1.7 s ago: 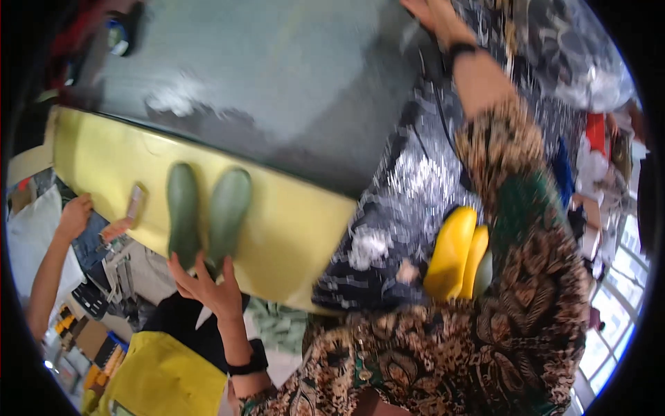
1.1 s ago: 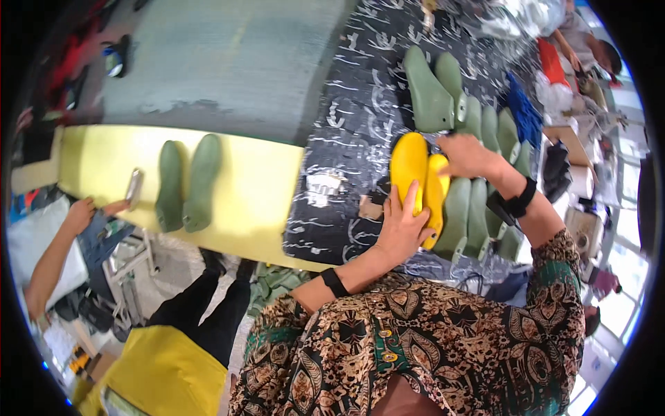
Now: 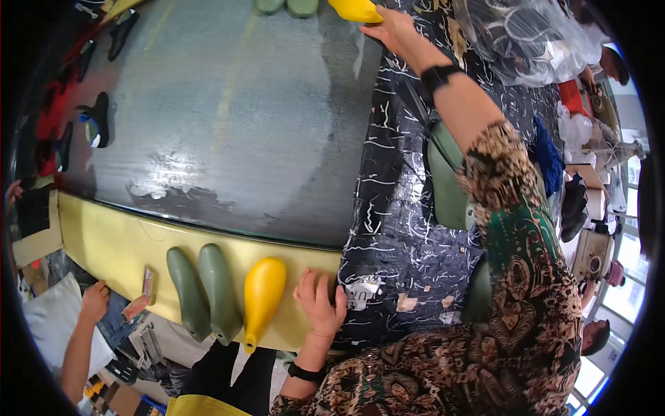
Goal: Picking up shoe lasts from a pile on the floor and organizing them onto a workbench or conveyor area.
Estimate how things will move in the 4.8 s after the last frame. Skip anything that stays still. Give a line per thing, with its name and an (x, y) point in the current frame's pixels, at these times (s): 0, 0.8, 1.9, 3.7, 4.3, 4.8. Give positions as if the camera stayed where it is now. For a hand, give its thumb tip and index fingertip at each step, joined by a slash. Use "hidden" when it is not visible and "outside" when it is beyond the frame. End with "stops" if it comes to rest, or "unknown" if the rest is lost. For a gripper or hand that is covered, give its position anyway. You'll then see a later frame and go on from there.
green shoe last: (448, 182) (417, 173) (273, 298) (231, 294) stops
green shoe last: hidden (452, 210) (403, 15) stops
green shoe last: (511, 249) (511, 249) (511, 249) (295, 304) (274, 278) (274, 278)
green shoe last: (516, 183) (516, 183) (516, 183) (516, 183) (500, 177) (403, 235)
left hand: (335, 290)/(323, 277) (421, 217)/(432, 198) (298, 333)/(293, 318) (312, 334)/(298, 314) (400, 284)/(392, 262) (400, 271)/(407, 250)
right hand: (364, 16)/(359, 16) (438, 173)/(450, 170) (351, 90)/(345, 87) (314, 79)/(310, 86) (502, 178)/(504, 177) (525, 228)/(540, 211)

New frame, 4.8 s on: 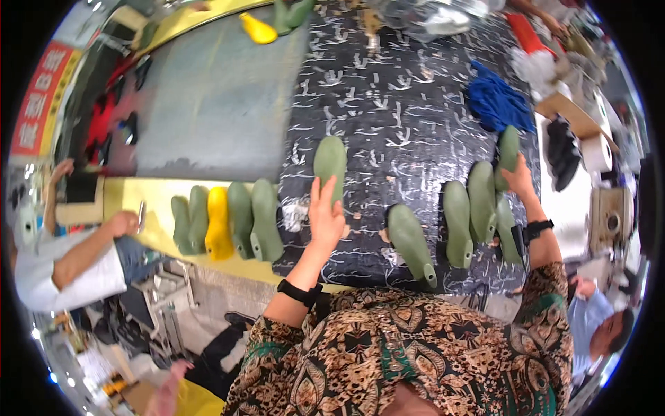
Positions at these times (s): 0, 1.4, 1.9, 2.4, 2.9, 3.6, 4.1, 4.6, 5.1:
green shoe last: (330, 168) (251, 232) (245, 242) stops
green shoe last: (507, 156) (353, 214) (304, 58) (301, 41) (298, 26) (298, 26) (298, 26) hidden hidden
green shoe last: (412, 243) (412, 243) (412, 243) (412, 243) (359, 234) (267, 239) stops
green shoe last: (457, 223) (457, 223) (457, 223) (457, 223) (388, 228) (337, 232) (299, 89) (294, 18) (291, 32)
left hand: (336, 204)/(332, 179) (253, 263)/(252, 252) (330, 241)/(324, 225) (320, 242)/(314, 225) (381, 278)/(368, 241) (298, 255)/(290, 235) (325, 245)/(319, 227) (323, 249)/(321, 234) (312, 237)/(309, 223)
right hand: (503, 171)/(520, 151) (330, 187)/(340, 173) (306, 49)/(302, 51) (458, 183)/(458, 178) (388, 232)/(397, 237) (333, 211)/(352, 192) (339, 94)/(337, 100) (291, 49)/(292, 49) (491, 184)/(502, 188)

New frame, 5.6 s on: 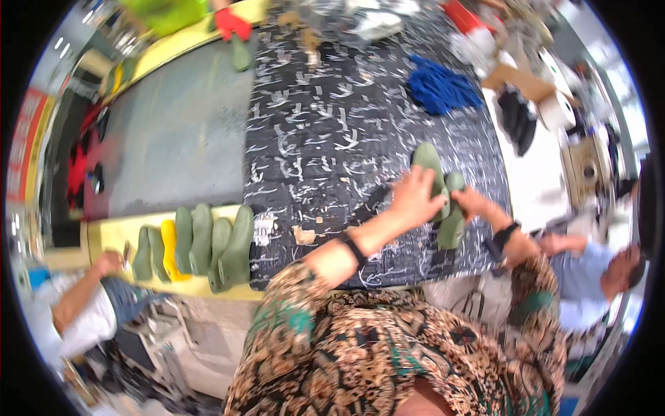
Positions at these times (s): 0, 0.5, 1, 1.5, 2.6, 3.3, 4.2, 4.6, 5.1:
yellow shoe last: (173, 251) (173, 251) (173, 251) (173, 251) (166, 239) (158, 258) (158, 258) (158, 258) hidden
green shoe last: (201, 238) (201, 238) (201, 238) (201, 238) (201, 238) (201, 238) (201, 238) (188, 227) hidden
green shoe last: (219, 253) (219, 253) (219, 253) (219, 253) (219, 253) (219, 253) (200, 246) (201, 255) (183, 251)
green shoe last: (238, 246) (238, 246) (238, 246) (238, 246) (237, 248) (215, 273) (218, 246) (216, 253) (216, 253)
green shoe last: (429, 175) (347, 185) (264, 236) (270, 235) (256, 259) (219, 266) (231, 257) (221, 271) (221, 271)
green shoe last: (452, 212) (419, 198) (295, 117) (216, 57) stops
left hand: (436, 200)/(426, 176) (350, 216)/(348, 187) (281, 262)/(264, 243) (285, 270)/(269, 248) (198, 259)/(184, 255) (219, 280)/(202, 287) (224, 266)/(203, 259) (217, 261)/(188, 262) (265, 349)/(259, 351)
right hand: (452, 196)/(458, 204) (416, 170)/(422, 167) (333, 105)/(329, 109) (241, 98)/(242, 101) (276, 254)/(245, 220) (226, 246)/(213, 232) (233, 234)/(222, 211) (192, 243)/(178, 222) (194, 245)/(185, 225)

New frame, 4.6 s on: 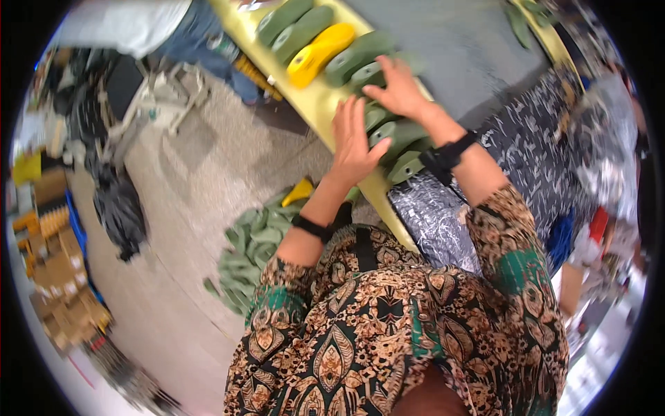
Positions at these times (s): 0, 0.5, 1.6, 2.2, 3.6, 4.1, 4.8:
green shoe last: (378, 114) (359, 85) hidden hidden hidden hidden hidden
green shoe last: hidden hidden (326, 265) (328, 265) (433, 149) (461, 83) (461, 83)
green shoe last: hidden (338, 210) (338, 210) (338, 210) (465, 138) (475, 99) (475, 99)
left hand: (385, 139)/(356, 100) (273, 232)/(259, 225) (319, 320)/(320, 319) (343, 266)/(333, 271) (416, 151)/(423, 141) (413, 168)/(417, 173) (307, 237)/(312, 235)
right hand: (368, 90)/(377, 60) (394, 104)/(400, 77) (454, 107)/(450, 84) (320, 226)/(331, 217) (461, 157)/(451, 164) (494, 123)/(486, 134) (341, 192)/(343, 185)

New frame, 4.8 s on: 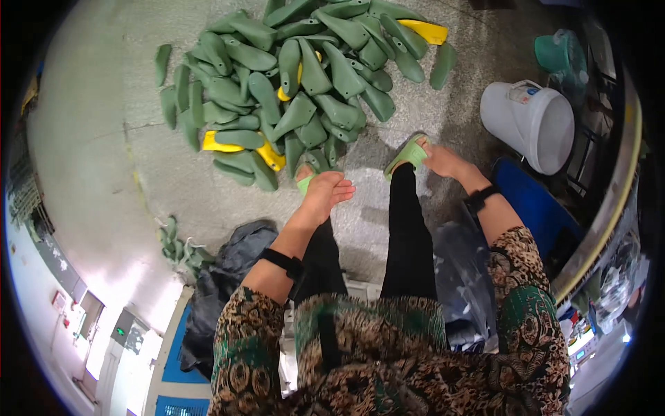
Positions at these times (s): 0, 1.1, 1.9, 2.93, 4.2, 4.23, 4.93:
green shoe last: hidden (348, 183) (399, 244) (627, 203) hidden hidden hidden
green shoe last: (376, 101) (386, 125) (474, 167) (622, 220) hidden hidden hidden
green shoe last: hidden hidden hidden hidden (354, 130) (352, 129) (369, 120)
green shoe last: (344, 73) (344, 73) hidden hidden (360, 53) (360, 57) (389, 95)
left hand: (338, 174)/(343, 174) (349, 183)/(350, 178) (436, 306)/(433, 254) (616, 239)/(626, 230) (369, 142)/(355, 141) (369, 137)/(353, 137) (377, 135)/(373, 133)
right hand: (422, 164)/(428, 158) (386, 133)/(399, 119) (501, 147)/(478, 145) (617, 230)/(620, 222) (375, 74)/(376, 47) (370, 77)/(372, 48) (400, 99)/(397, 96)

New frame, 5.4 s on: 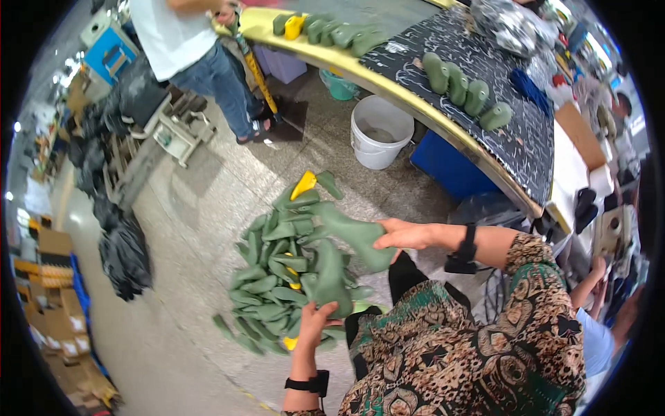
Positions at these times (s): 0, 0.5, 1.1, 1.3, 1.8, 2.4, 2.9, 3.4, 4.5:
green shoe last: (330, 279) (459, 182) (486, 106) (499, 82) stops
green shoe last: (359, 236) (496, 167) (506, 118) (516, 94) stops
green shoe last: hidden hidden hidden hidden (352, 255) (358, 241) (365, 228) (384, 169) outside
green shoe last: hidden hidden hidden hidden (342, 232) (357, 226) (391, 217) (412, 175) outside
left hand: (334, 303)/(333, 297) (473, 194)/(464, 190) (494, 135)/(479, 117) (432, 203)/(421, 194) (378, 321)/(373, 325) (381, 253)/(374, 261) (383, 240)/(386, 250) (394, 206)/(395, 213) outside/(423, 3)
right hand: (375, 246)/(365, 237) (519, 168)/(509, 167) (506, 103)/(509, 117) (510, 88)/(511, 105) (428, 188)/(432, 188) (353, 232)/(349, 220) (387, 224)/(393, 216) (394, 156)/(398, 172) outside/(454, 1)

